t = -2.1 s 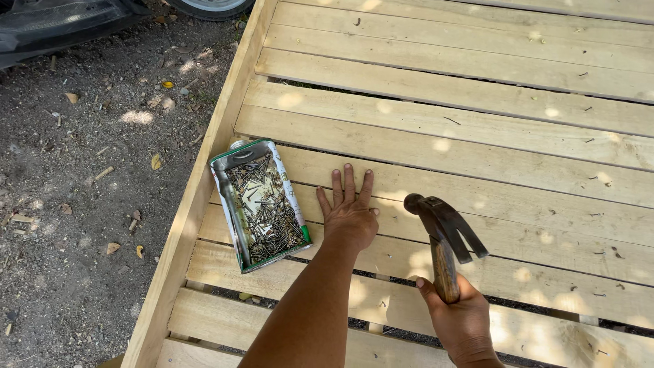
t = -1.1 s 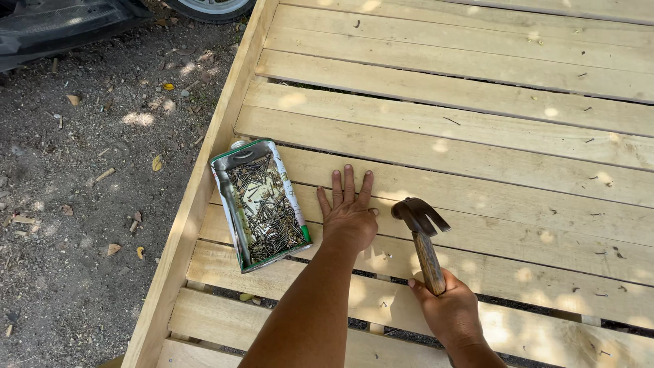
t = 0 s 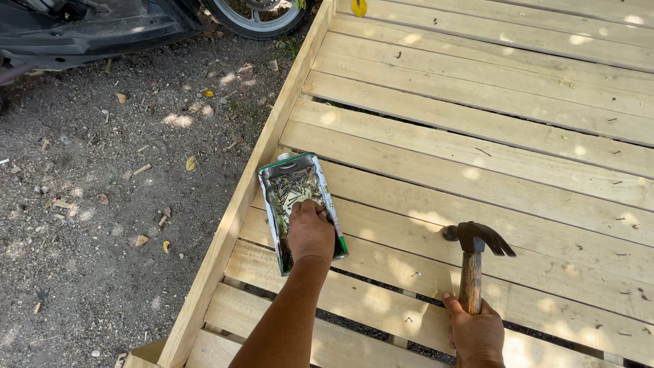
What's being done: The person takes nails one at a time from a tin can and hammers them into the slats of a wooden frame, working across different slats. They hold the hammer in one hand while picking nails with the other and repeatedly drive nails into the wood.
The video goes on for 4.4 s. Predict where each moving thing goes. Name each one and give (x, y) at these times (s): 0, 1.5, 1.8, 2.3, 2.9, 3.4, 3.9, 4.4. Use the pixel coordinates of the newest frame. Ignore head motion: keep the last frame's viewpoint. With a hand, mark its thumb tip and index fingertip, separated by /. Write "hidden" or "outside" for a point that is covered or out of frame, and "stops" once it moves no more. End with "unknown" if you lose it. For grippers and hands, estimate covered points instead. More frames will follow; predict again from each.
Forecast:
claw hammer with wooden handle: (471, 262) (453, 256) (447, 260) (450, 255) (441, 243) (462, 235) (443, 238) (450, 230)
left hand: (321, 212)/(319, 213) (413, 214)/(416, 216) (406, 216)/(410, 216) (414, 218)/(412, 217) (411, 218)/(408, 220) (385, 241)/(385, 208) (402, 248)/(389, 225) (400, 242)/(387, 223)
right hand: (444, 295)/(452, 313) (436, 293)/(445, 304) (431, 297)/(442, 306) (431, 291)/(441, 303) (427, 285)/(437, 300) (437, 269)/(446, 278) (429, 278)/(441, 286) (433, 270)/(445, 275)

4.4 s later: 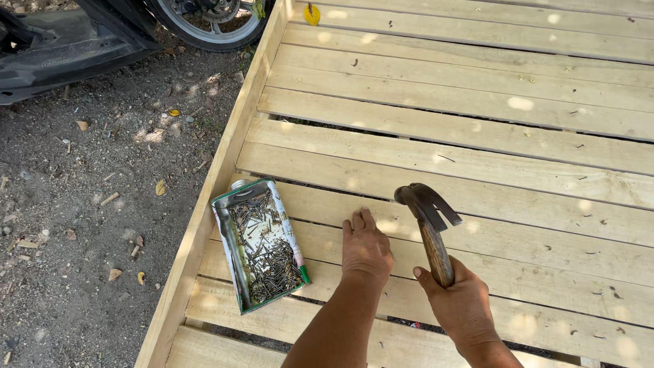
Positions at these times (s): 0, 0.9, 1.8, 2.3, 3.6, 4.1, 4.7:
claw hammer with wooden handle: (431, 232) (430, 234) (428, 237) (423, 244) (419, 241) (429, 233) (428, 228)
cut-open rectangular tin can of nails: (261, 244) (261, 244) (261, 244) (261, 244) (287, 187) stops
left hand: (384, 248)/(369, 229) (385, 246)/(373, 239) (391, 248)/(374, 228) (385, 236)/(379, 221) (328, 213)/(321, 195) (318, 192)/(315, 191) (315, 216)/(310, 205)
right hand: (418, 275)/(430, 279) (420, 279)/(429, 285) (420, 283)/(430, 292) (405, 285)/(418, 301) (394, 276)/(406, 293) (401, 264)/(414, 285) (404, 263)/(420, 282)

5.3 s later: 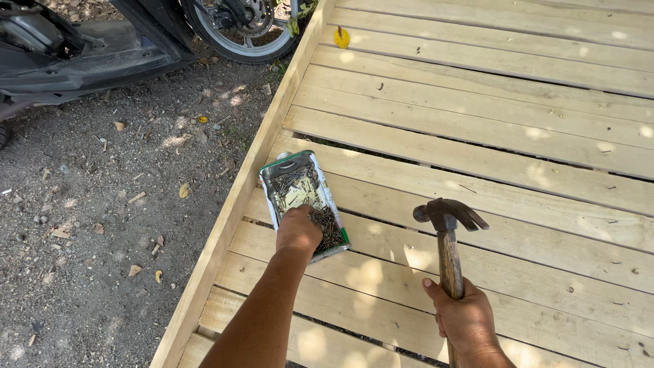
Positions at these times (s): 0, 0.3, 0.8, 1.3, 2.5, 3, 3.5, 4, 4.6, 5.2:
claw hammer with wooden handle: (448, 247) (447, 249) (452, 249) (459, 253) (451, 262) stops
small metal nail: hidden (311, 221) (305, 216) (301, 222) hidden hidden hidden hidden hidden (402, 217)
left hand: (320, 228)/(314, 213) (315, 223)/(315, 219) (307, 218)/(309, 215) (314, 209)/(314, 208) (406, 219)/(404, 218) (403, 223)/(401, 220) (401, 219)/(400, 216) (410, 224)/(407, 220) (407, 228)/(404, 219) (404, 219)/(405, 219)
right hand: (422, 279)/(435, 299) (423, 280)/(434, 299) (426, 279)/(438, 297) (431, 282)/(440, 300) (429, 293)/(438, 305) (428, 298)/(439, 311) (428, 299)/(443, 311) (429, 298)/(442, 316) stops

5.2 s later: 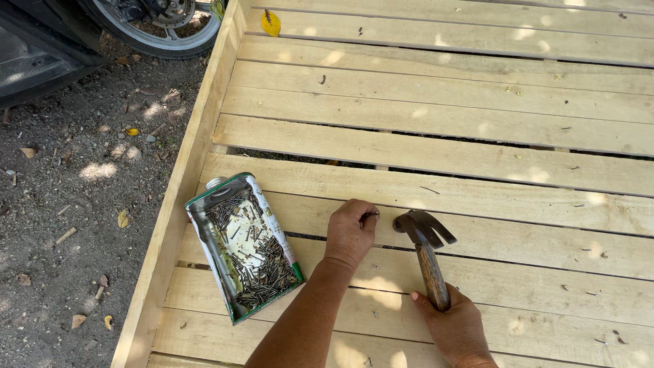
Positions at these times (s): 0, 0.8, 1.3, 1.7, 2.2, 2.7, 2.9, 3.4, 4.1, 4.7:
claw hammer with wooden handle: (427, 256) (426, 252) (426, 247) (419, 249) (421, 250) (420, 248) (419, 248) (416, 246) (420, 240) (436, 239)
left hand: (374, 215)/(375, 214) (381, 219)/(382, 217) (372, 208)/(374, 205) (368, 211)/(371, 200) (376, 216)/(378, 216) (379, 217)/(380, 216) (380, 220)/(381, 218) (378, 220)/(379, 218) (360, 247)/(361, 227) (363, 252)/(363, 222)
right hand: (412, 292)/(429, 305) (412, 289)/(429, 298) (409, 286)/(421, 300) (407, 287)/(424, 298) (409, 289)/(426, 300) (409, 288)/(425, 300) (407, 287)/(423, 295) (408, 288)/(421, 300) (409, 279)/(424, 291) (412, 271)/(431, 286)

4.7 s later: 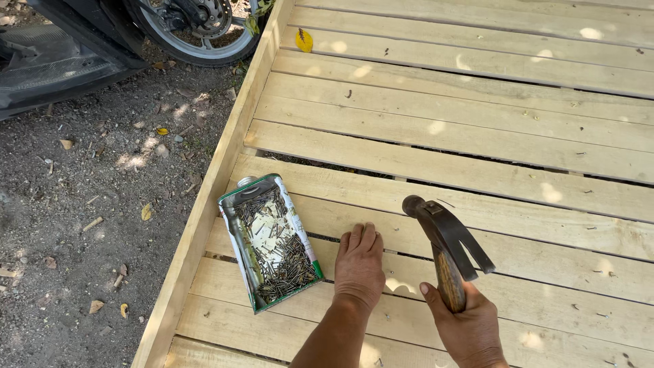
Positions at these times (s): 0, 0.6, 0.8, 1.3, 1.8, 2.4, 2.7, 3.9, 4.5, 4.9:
claw hammer with wooden handle: (446, 254) (434, 248) (427, 261) (424, 250) (435, 256) (424, 258) (411, 246) (417, 259) (420, 253) (418, 244)
left hand: (372, 262)/(374, 232) (372, 258)/(374, 236) (372, 256)/(374, 235) (372, 255)/(375, 239) (377, 253)/(380, 238) (380, 247)/(385, 235) (322, 237)/(319, 211) (326, 256)/(320, 247) (312, 242)/(310, 240) (306, 238)/(304, 238)
right hand: (420, 284)/(438, 300) (420, 288)/(432, 299) (417, 298)/(429, 311) (412, 288)/(423, 299) (419, 291)/(434, 293) (406, 296)/(418, 306) (392, 283)/(404, 300) (397, 288)/(409, 313) (398, 282)/(409, 305) (400, 276)/(412, 298)

